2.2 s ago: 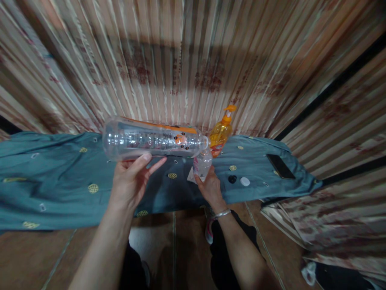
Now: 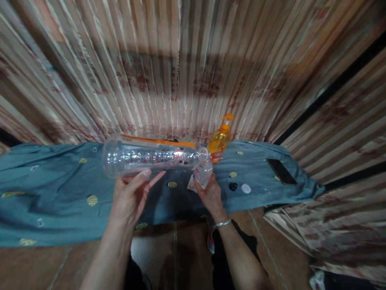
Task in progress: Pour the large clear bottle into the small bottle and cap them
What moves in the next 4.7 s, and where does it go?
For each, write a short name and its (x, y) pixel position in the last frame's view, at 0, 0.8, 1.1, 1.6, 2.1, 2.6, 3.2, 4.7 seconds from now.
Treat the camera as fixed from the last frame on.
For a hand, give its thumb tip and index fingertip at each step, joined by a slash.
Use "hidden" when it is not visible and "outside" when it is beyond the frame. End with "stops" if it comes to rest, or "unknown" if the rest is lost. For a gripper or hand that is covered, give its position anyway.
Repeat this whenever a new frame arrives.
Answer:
left hand: (154, 169)/(143, 168) (153, 168)/(143, 169) (150, 168)/(136, 187) (149, 167)/(141, 176) (150, 168)/(141, 176) (151, 167)/(142, 170) (150, 167)/(143, 171) (151, 167)/(144, 167)

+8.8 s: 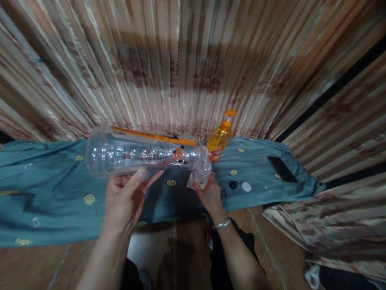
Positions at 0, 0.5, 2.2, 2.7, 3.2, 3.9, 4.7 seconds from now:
left hand: (150, 168)/(140, 167) (153, 168)/(141, 168) (156, 169)/(141, 157) (156, 169)/(141, 158) (157, 169)/(144, 158) (157, 169)/(144, 158) (157, 171)/(144, 167)

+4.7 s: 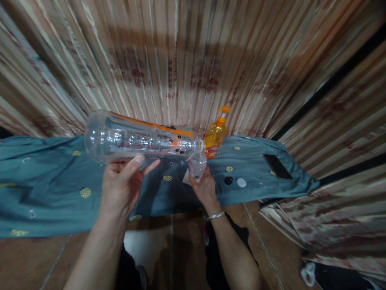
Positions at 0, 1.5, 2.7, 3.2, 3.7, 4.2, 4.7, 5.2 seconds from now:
large clear bottle with orange label: (142, 140) (141, 140) (142, 140) (142, 139) (143, 139) (142, 140) (145, 141) (150, 142)
left hand: (149, 157)/(137, 154) (151, 157)/(134, 145) (153, 156)/(139, 153) (153, 156)/(138, 148) (152, 155)/(140, 154) (154, 156)/(141, 157) (154, 156)/(139, 150) (157, 156)/(142, 153)

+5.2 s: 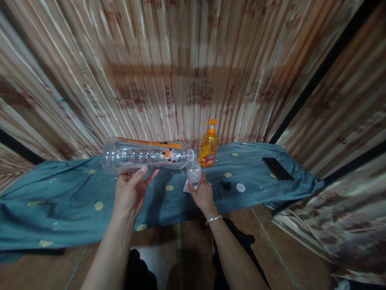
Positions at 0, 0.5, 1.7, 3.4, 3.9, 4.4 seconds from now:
left hand: (151, 166)/(141, 165) (149, 164)/(140, 166) (150, 162)/(142, 161) (156, 162)/(146, 156) (157, 162)/(147, 161) (157, 161)/(147, 163)

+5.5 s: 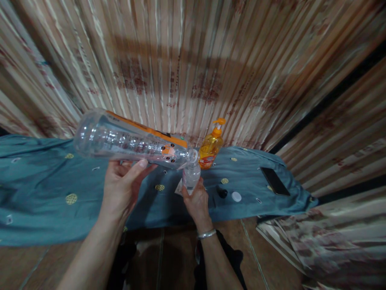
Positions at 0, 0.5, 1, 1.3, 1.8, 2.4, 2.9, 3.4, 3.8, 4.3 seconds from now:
large clear bottle with orange label: (133, 141) (134, 141) (134, 141) (134, 140) (135, 140) (142, 142) (130, 144) (130, 143) (128, 145) (126, 146)
left hand: (152, 159)/(137, 156) (152, 160)/(139, 156) (158, 162)/(141, 154) (159, 160)/(142, 153) (159, 158)/(144, 161) (161, 158)/(151, 159) (153, 160)/(143, 159) (153, 160)/(143, 162) (154, 162)/(142, 165) (156, 163)/(146, 161)

